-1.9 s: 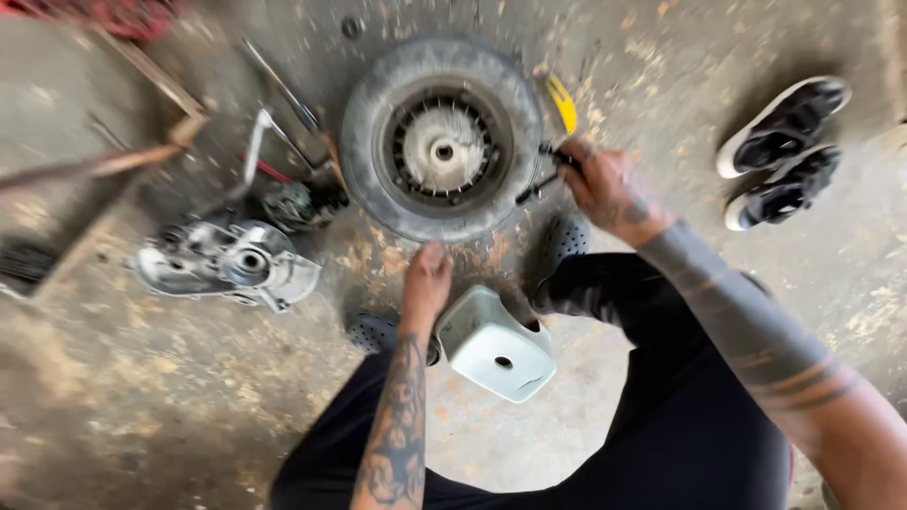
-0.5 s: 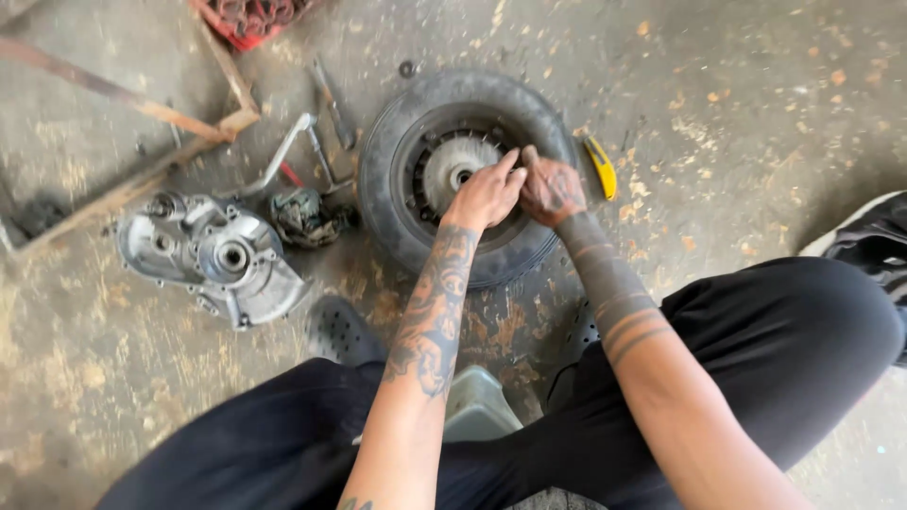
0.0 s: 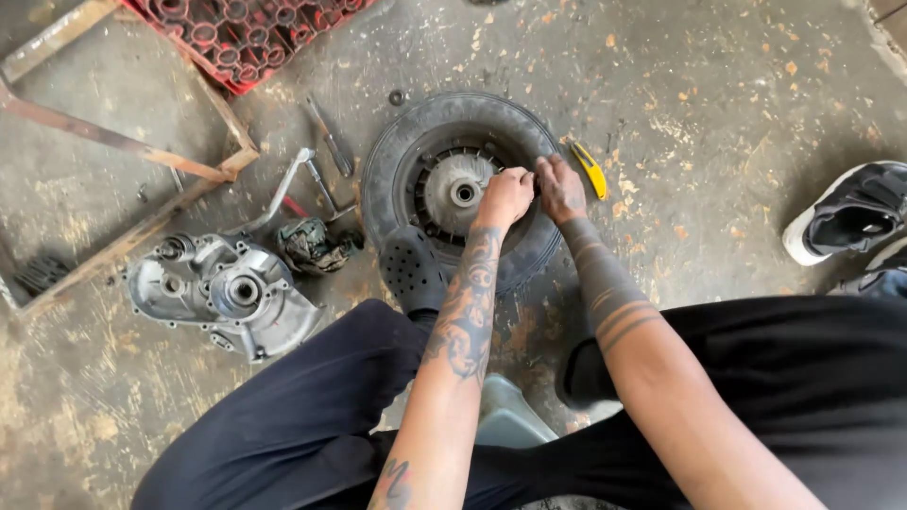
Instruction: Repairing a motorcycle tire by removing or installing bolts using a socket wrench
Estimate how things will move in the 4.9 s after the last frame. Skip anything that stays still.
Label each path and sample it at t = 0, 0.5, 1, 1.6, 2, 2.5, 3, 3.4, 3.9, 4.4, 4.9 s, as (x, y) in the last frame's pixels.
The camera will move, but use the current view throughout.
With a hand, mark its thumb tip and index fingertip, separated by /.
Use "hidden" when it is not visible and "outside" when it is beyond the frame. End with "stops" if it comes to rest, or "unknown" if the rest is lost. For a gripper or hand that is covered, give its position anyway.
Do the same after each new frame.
black T-handle socket wrench: hidden (535, 171) (519, 162) (541, 179) (538, 183) (534, 210) (531, 183) (528, 182) (524, 184) (534, 182) (525, 178)
left hand: (530, 175)/(533, 184) (507, 129)/(515, 145) (482, 136)/(499, 154) (517, 168)/(531, 148) (535, 188)/(549, 177) (455, 203)/(476, 186) (525, 189)/(541, 178) (524, 189)/(526, 187) (525, 189)/(528, 186) (531, 195)/(529, 183) (526, 189)/(525, 181)
right hand: (540, 161)/(541, 166) (604, 146)/(574, 159) (591, 136)/(568, 161) (584, 103)/(570, 124) (555, 161)/(565, 182) (523, 213)/(549, 229) (541, 205)/(531, 201) (526, 189)/(518, 162) (537, 187)/(529, 183) (526, 170)/(562, 170) (536, 163)/(551, 144)

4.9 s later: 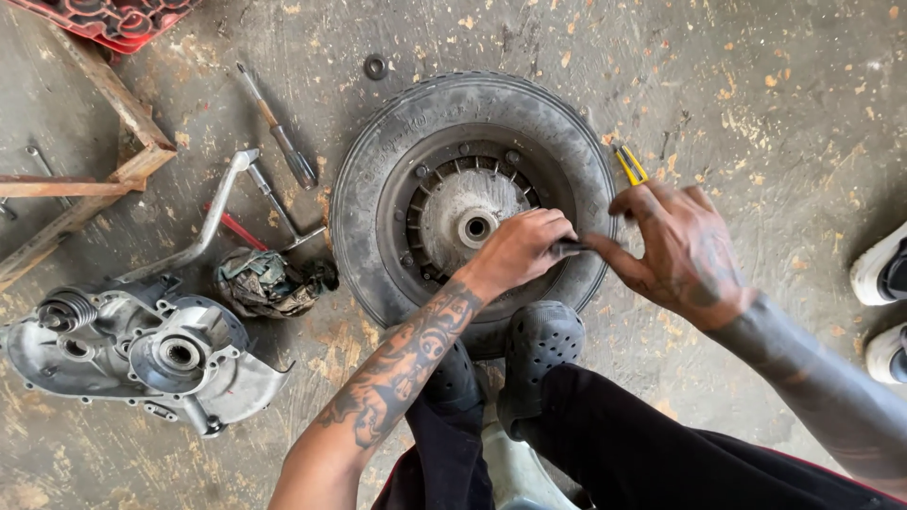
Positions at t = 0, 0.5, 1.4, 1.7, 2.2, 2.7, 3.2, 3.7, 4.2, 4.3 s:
black T-handle socket wrench: (574, 246) (576, 240) (579, 242) (586, 236) (586, 247) (581, 249) (597, 256) (579, 243) (581, 231) (588, 243)
right hand: (596, 239)/(618, 209) (584, 262)/(586, 219) (601, 234)/(594, 214) (569, 258)/(609, 251) (572, 258)/(624, 240) (593, 229)/(636, 238) (602, 218)/(591, 202) (606, 264)/(587, 238) (585, 251)/(638, 257) (593, 258)/(608, 250)

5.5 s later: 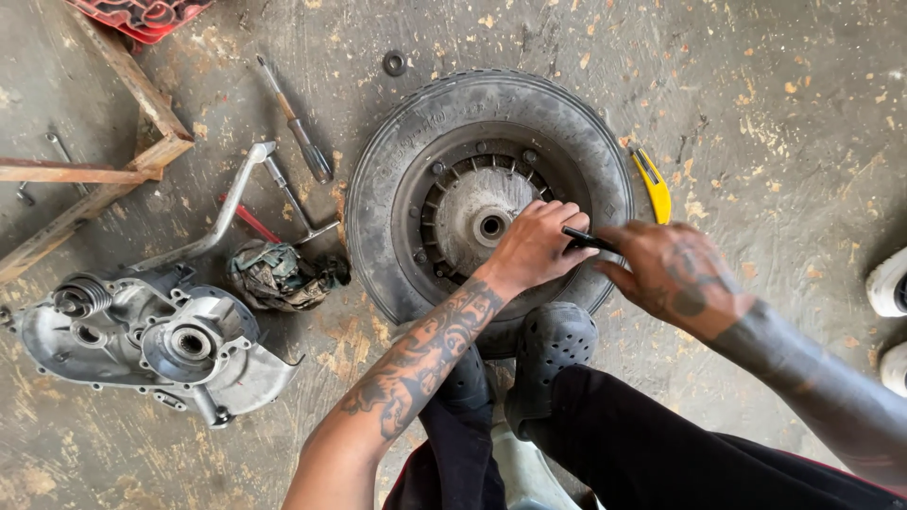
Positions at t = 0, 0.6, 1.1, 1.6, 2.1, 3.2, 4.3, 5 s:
black T-handle socket wrench: (587, 241) (588, 245) (596, 252) (601, 246) (577, 248) (553, 143) hidden hidden
left hand: (591, 253)/(580, 234) (585, 262)/(590, 235) (576, 260)/(576, 253) (592, 255)/(592, 244) (557, 245)/(562, 215) (531, 128)/(542, 110) (560, 98)/(566, 111) (506, 97)/(547, 105)
right hand: (599, 264)/(601, 245) (613, 251)/(594, 241) (578, 262)/(579, 219) (642, 213)/(630, 164) (599, 250)/(588, 244) (566, 161)/(562, 129) (550, 143)/(566, 118) (535, 115)/(541, 107)

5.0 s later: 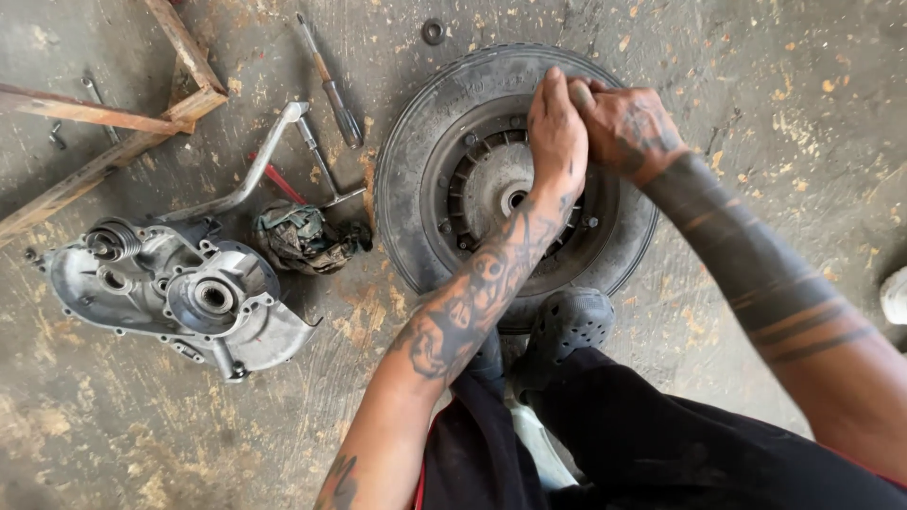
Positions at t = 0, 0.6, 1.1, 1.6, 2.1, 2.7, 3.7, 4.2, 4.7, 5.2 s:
black T-handle socket wrench: hidden (596, 143) (591, 123) (577, 126) (573, 152) (598, 159) (561, 145) (569, 122) (597, 148) (583, 138)
left hand: (553, 78)/(594, 89) (589, 156)/(605, 130) (573, 156)/(583, 137) (583, 144)/(580, 132) (591, 152)/(594, 127) (581, 164)/(594, 149) (579, 153)/(572, 130) (575, 147)/(566, 121) (585, 161)/(582, 140) (592, 152)/(597, 130)
right hand: (578, 100)/(584, 92) (644, 125)/(619, 68) (568, 140)/(584, 120) (609, 111)/(621, 98) (599, 124)/(582, 135) (607, 112)/(578, 131) (590, 139)/(572, 150) (582, 129)/(586, 129) (585, 126)/(624, 94) (606, 143)/(592, 127)

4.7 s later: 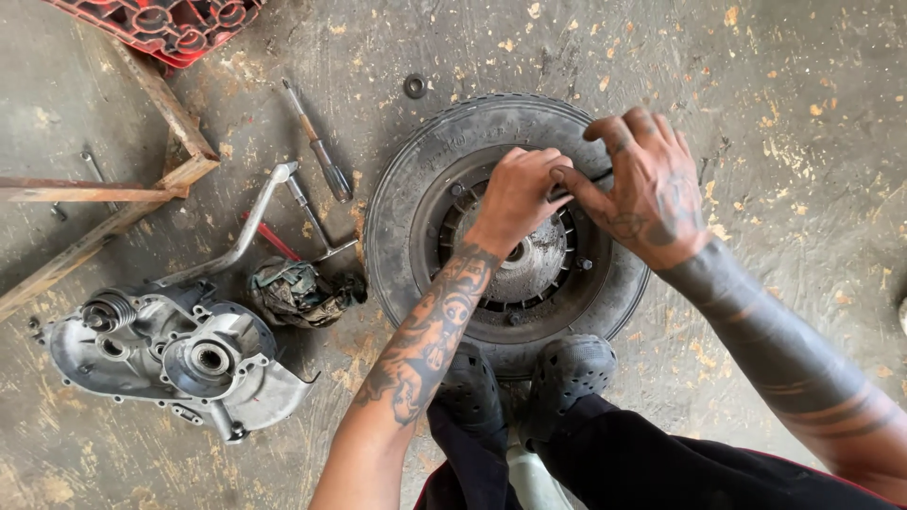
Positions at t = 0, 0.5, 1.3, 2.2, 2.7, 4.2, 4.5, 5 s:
left hand: (569, 195)/(564, 177) (573, 188)/(577, 166) (579, 181)/(581, 168) (585, 186)/(569, 181) (574, 200)/(589, 175) (576, 188)/(561, 174) (578, 192)/(571, 181) (576, 193)/(574, 187)
right hand: (563, 166)/(599, 133) (584, 181)/(570, 165) (601, 179)/(582, 190) (625, 161)/(619, 153) (584, 179)/(574, 194) (574, 191)/(582, 160) (603, 150)/(611, 139) (605, 153)/(602, 137)

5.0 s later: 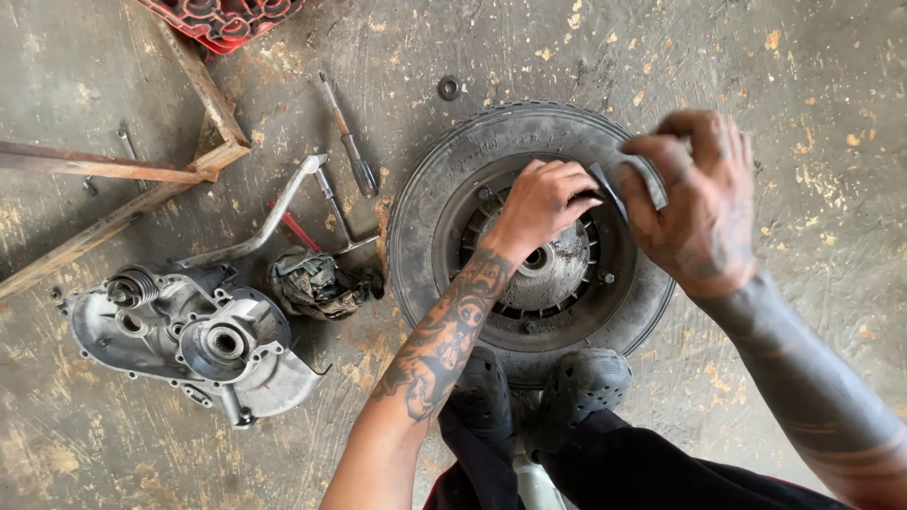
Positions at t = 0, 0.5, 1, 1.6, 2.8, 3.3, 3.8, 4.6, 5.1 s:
black T-handle socket wrench: (601, 188) (598, 181) (596, 176) (591, 184) (607, 175) (658, 154) (540, 179) (484, 176) (486, 170)
left hand: (596, 200)/(594, 194) (588, 196)/(588, 184) (593, 186)/(576, 179) (596, 192)/(585, 175) (553, 192)/(568, 167) (576, 197)/(571, 179) (455, 160)/(469, 128) (469, 168)/(472, 153) (471, 136)/(495, 147)
right hand: (631, 160)/(630, 144) (610, 196)/(602, 173) (632, 165)/(632, 138) (595, 168)/(639, 170) (630, 177)/(624, 165) (680, 157)/(675, 144) (552, 196)/(543, 169) (501, 207)/(503, 180) (496, 215)/(500, 175)

